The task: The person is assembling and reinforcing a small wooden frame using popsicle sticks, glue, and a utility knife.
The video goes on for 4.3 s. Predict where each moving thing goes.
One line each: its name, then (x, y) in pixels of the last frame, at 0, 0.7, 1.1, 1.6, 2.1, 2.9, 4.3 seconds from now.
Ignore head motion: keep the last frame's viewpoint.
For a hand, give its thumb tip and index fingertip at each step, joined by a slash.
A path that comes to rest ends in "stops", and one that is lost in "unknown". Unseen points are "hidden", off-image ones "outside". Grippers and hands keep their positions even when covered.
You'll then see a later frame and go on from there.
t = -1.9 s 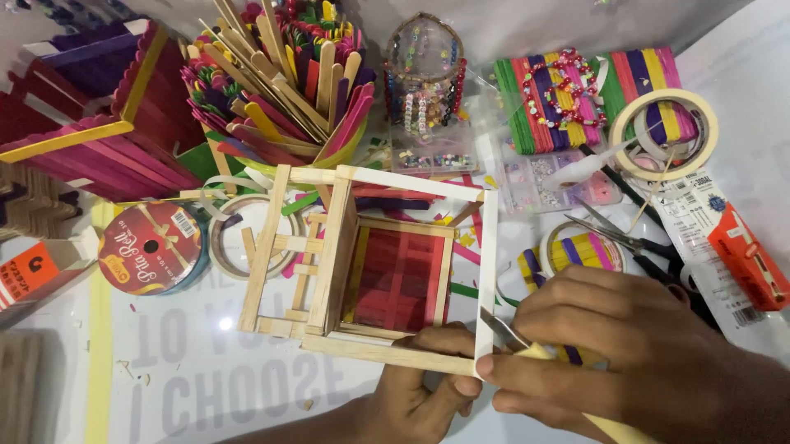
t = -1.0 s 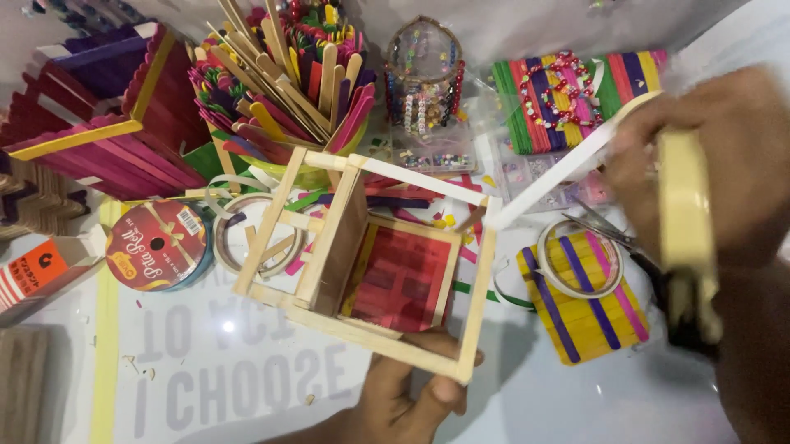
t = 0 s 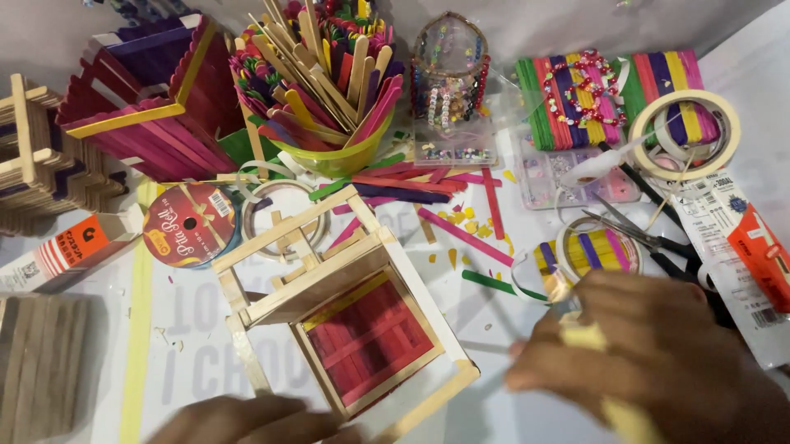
popsicle-stick house frame with red panel: (346, 321) (350, 322) (349, 317) (349, 320) (354, 319) (352, 321) (494, 221)
pale yellow utility knife: (599, 376) (523, 410) (531, 410) (532, 398) (527, 384) (549, 359) (523, 351)
white tape backing strip: (426, 302) (424, 299) (426, 290) (426, 289) (430, 292) (429, 299) (459, 298)
left hand: outside/(365, 426) (411, 411)/(366, 425) (304, 400)/(339, 423) (335, 375)/(362, 362) (342, 411)/outside (296, 402)/(326, 364) (431, 321)/(399, 301)
right hand: (522, 379)/(507, 369) (453, 402)/(460, 387) (460, 379)/(471, 367) (471, 394)/(443, 350) (500, 357)/(451, 356) (513, 317)/(463, 326) (507, 299)/(486, 313)

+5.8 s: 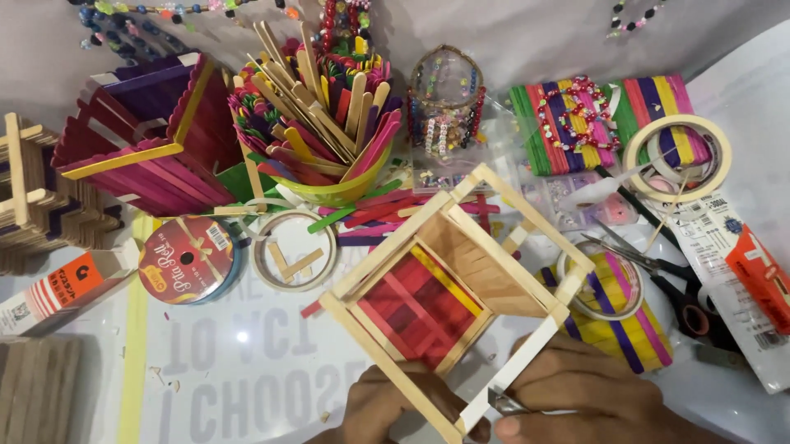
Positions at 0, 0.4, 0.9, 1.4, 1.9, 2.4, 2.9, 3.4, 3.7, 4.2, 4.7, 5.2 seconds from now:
popsicle-stick house frame with red panel: (454, 296) (458, 279) stops
pale yellow utility knife: (512, 407) (531, 427) (502, 431) (504, 430) (506, 432) (506, 429) (508, 430) (519, 434) (518, 437) (521, 432) (536, 428) (518, 434)
white tape backing strip: (509, 372) (513, 350) stops
left hand: outside/(466, 422) (480, 438)/(453, 385) (479, 434)/(468, 393) (481, 437)/(466, 390) (485, 438)/(470, 394) (482, 436)/(468, 390) (483, 436)/(470, 396) stops
right hand: (506, 440)/(500, 421) outside/(542, 435) outside/(515, 434) outside/(518, 432) outside/(518, 433) outside/(514, 430) outside/(515, 426) outside/(526, 430) (512, 423)/(506, 422) (517, 425)/(514, 422) (520, 442)/(531, 419) (513, 420)/(504, 422)

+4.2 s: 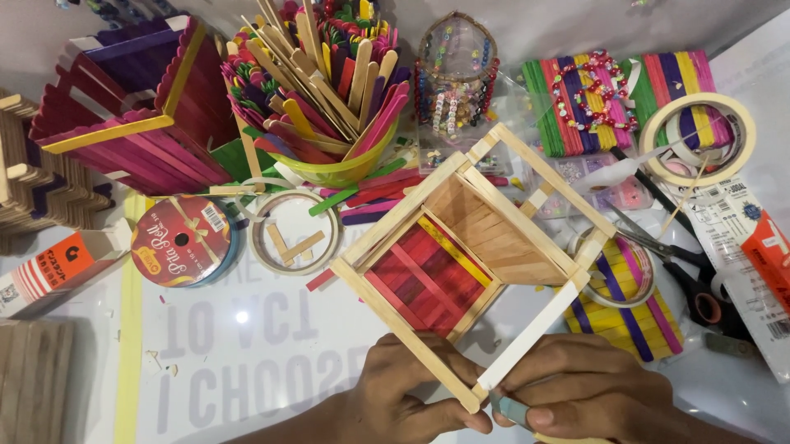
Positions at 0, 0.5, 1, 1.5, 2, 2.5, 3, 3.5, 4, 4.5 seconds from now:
popsicle-stick house frame with red panel: (467, 261) (467, 264) (467, 263) (469, 262) (470, 261) (458, 255) (426, 261) (438, 259) (420, 269) (444, 273)
pale yellow utility knife: (537, 425) (556, 423) (531, 426) (602, 411) (525, 382) (617, 365) (661, 356) (637, 333) (735, 252) (735, 252)
white tape backing strip: (528, 335) (528, 338) (528, 338) (530, 336) (550, 315) (579, 286) stops
left hand: (493, 426)/(481, 384) (492, 429)/(483, 384) (494, 430)/(481, 384) (494, 428)/(481, 384) (492, 426)/(480, 380) (445, 401)/(437, 366) (327, 419)/(298, 394) (420, 346)/(406, 357) (402, 368)/(374, 359) (412, 350)/(361, 357)
right hand: (527, 414)/(524, 411) (530, 432)/(544, 409) (522, 408)/(512, 410) (517, 404)/(530, 371) (507, 384)/(501, 380) unknown

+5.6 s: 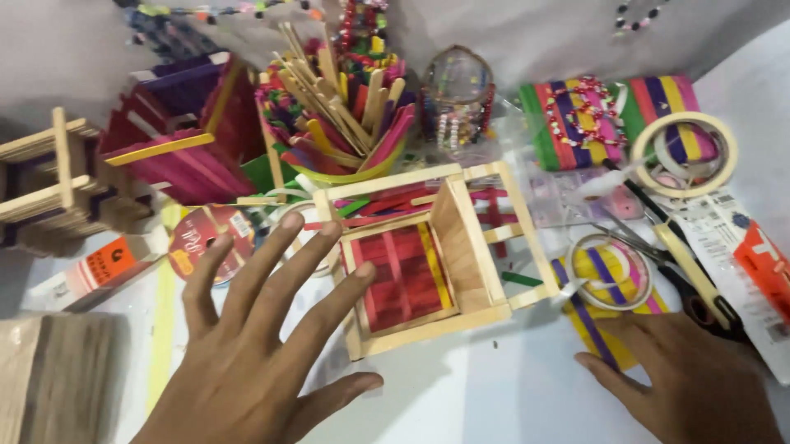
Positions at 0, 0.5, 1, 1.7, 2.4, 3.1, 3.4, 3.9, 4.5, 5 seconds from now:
popsicle-stick house frame with red panel: (430, 259) (430, 259) (430, 259) (430, 259) (430, 259) (418, 272) (380, 340) (420, 344) (432, 303) (448, 312)
yellow popsicle-stick panel: (611, 302) (690, 286) outside (393, 188) (475, 223) (735, 125) (749, 141) (741, 194) (592, 381) (504, 337)
left hand: (382, 381)/(367, 274) (421, 382)/(397, 295) (411, 392)/(391, 259) (281, 183)/(292, 147) (330, 296)/(325, 347) (306, 353)/(312, 335) (216, 352)/(236, 331) (303, 264)/(323, 242) (330, 279)/(335, 253) (336, 279)/(338, 247)

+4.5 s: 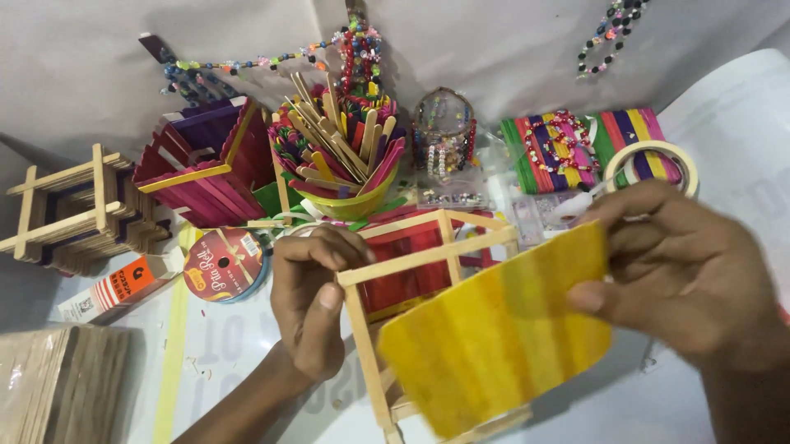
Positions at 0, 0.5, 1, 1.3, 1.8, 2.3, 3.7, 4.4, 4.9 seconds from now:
popsicle-stick house frame with red panel: (420, 308) (434, 316) (449, 310) (453, 315) (453, 313) (451, 312) (440, 307) (446, 313) (446, 313)
yellow popsicle-stick panel: (500, 331) (459, 310) (472, 300) (469, 316) (474, 312) (474, 312) (452, 333) (455, 343) (455, 343)
left hand: (333, 286)/(338, 266) (339, 287)/(341, 261) (360, 286)/(363, 250) (341, 292)/(368, 256) (359, 302)/(370, 248) (358, 300)/(371, 241) (351, 343)/(365, 291) stops
right hand: (574, 303)/(586, 230) (531, 273)/(539, 210) (546, 284)/(565, 223) (549, 307)/(586, 233) (555, 292)/(588, 240) (551, 291)/(586, 233) (539, 293)/(548, 249) (546, 301)/(558, 280) (542, 297)/(554, 295)

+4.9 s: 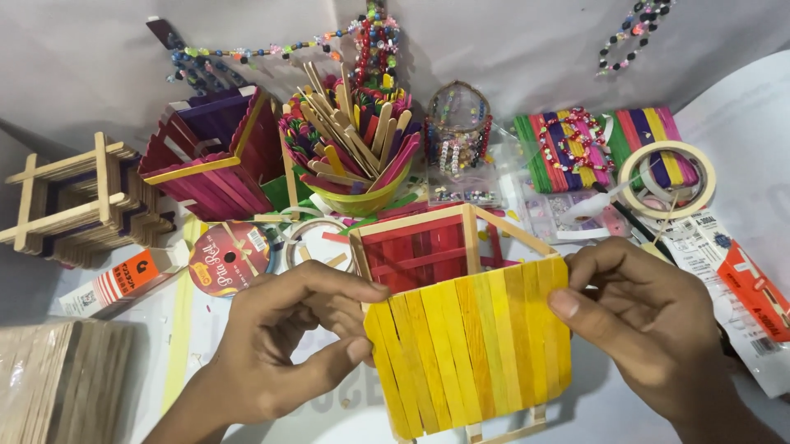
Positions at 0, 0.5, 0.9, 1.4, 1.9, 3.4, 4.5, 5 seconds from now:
popsicle-stick house frame with red panel: (459, 314) (457, 318) (453, 315) (445, 313) (461, 245) (457, 257) (474, 277) (476, 277)
yellow popsicle-stick panel: (472, 348) (466, 349) (459, 327) (443, 306) (473, 325) (470, 334) (490, 297) (497, 313)
left hand: (369, 347)/(378, 298) (369, 332)/(372, 297) (364, 296)/(375, 261) (368, 286)/(356, 235) (383, 356)/(383, 326) (433, 366)/(433, 335) (407, 334)/(402, 306) (418, 338)/(417, 303)
right hand: (559, 301)/(572, 299) (555, 309)/(574, 312) (536, 296)/(559, 283) (532, 300)/(541, 284) (553, 323)/(567, 287) (527, 318)/(531, 307) (583, 294)/(578, 229) (536, 311)/(513, 278)

